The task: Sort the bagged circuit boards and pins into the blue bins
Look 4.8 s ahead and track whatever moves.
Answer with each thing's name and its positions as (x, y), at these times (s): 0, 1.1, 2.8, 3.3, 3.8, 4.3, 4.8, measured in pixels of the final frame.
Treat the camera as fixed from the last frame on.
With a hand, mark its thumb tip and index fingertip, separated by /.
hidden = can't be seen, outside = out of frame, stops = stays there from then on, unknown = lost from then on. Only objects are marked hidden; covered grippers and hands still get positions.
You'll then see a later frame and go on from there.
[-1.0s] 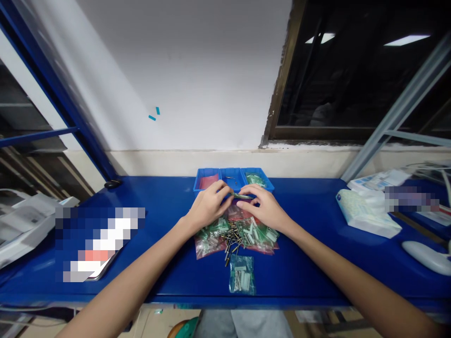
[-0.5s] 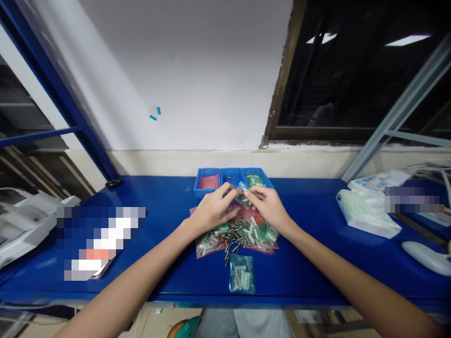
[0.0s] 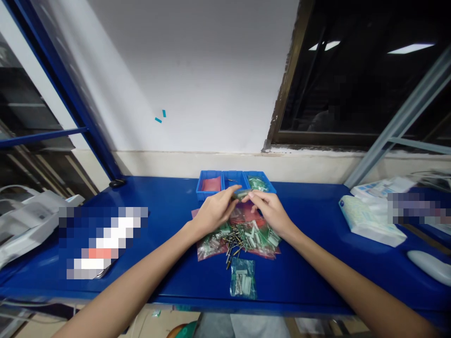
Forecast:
small green bag of circuit boards: (242, 195) (240, 202) (271, 213) (271, 213) (271, 213) (264, 209) (269, 206)
left hand: (236, 201)/(242, 189) (237, 195)/(237, 185) (235, 190)/(242, 189) (224, 201)/(232, 199) (224, 200)/(230, 198) (227, 208)/(234, 204) (228, 207)/(234, 205)

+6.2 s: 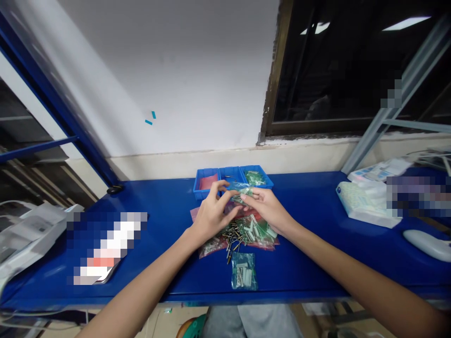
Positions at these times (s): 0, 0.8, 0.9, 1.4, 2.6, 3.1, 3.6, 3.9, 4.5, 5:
small green bag of circuit boards: (239, 195) (240, 191) (242, 191) (245, 191) (213, 207) (213, 207) (213, 207) hidden hidden hidden
small pink bag of parts: (231, 208) (231, 208) (231, 208) (231, 208) (231, 208) (231, 208) (231, 208) (231, 208) (242, 204) (243, 201)
left hand: (237, 203)/(237, 193) (234, 200)/(236, 188) (238, 203)/(238, 190) (240, 190)/(241, 181) unknown
right hand: (239, 196)/(238, 197) (246, 190)/(246, 182) (244, 191)/(245, 182) (247, 185)/(251, 185) (242, 204)/(240, 208) (245, 201)/(241, 202) (247, 197)/(246, 198) (249, 202)/(249, 200) (250, 203)/(249, 194) (250, 195)/(244, 190)

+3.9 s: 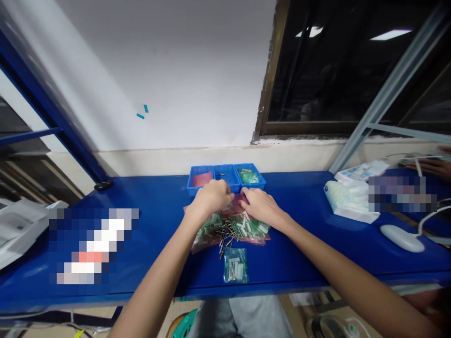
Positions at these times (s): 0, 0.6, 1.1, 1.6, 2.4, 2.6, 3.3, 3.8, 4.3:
small pink bag of parts: (235, 204) (235, 202) (236, 199) (234, 195) (231, 186) (233, 187) (237, 187) (234, 182) (239, 187)
left hand: (229, 194)/(228, 197) (230, 200)/(229, 198) (231, 201)/(229, 197) (228, 197)/(226, 192) (223, 181)/(223, 180) (224, 181)/(223, 175) (224, 192)/(229, 185) (232, 191)/(230, 193) (235, 194)/(233, 179)
right hand: (242, 200)/(243, 197) (243, 200)/(242, 192) (243, 192)/(238, 188) (242, 188)/(241, 177) (240, 186)/(240, 175) (235, 190)/(231, 186) (239, 186)/(236, 186) (249, 179)/(244, 182) (245, 183)/(249, 172)

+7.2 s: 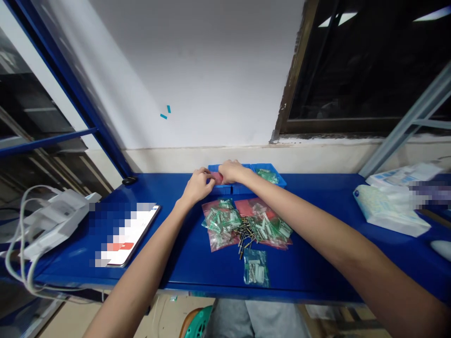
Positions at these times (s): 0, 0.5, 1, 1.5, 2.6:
left hand: (213, 179)/(216, 181) (217, 181)/(217, 186) (218, 182)/(218, 182) (221, 180)/(223, 174) (234, 184)/(238, 184)
right hand: (224, 183)/(222, 179) (222, 182)/(223, 180) (226, 181)/(221, 180) (239, 172)/(234, 172) (261, 185)/(256, 185)

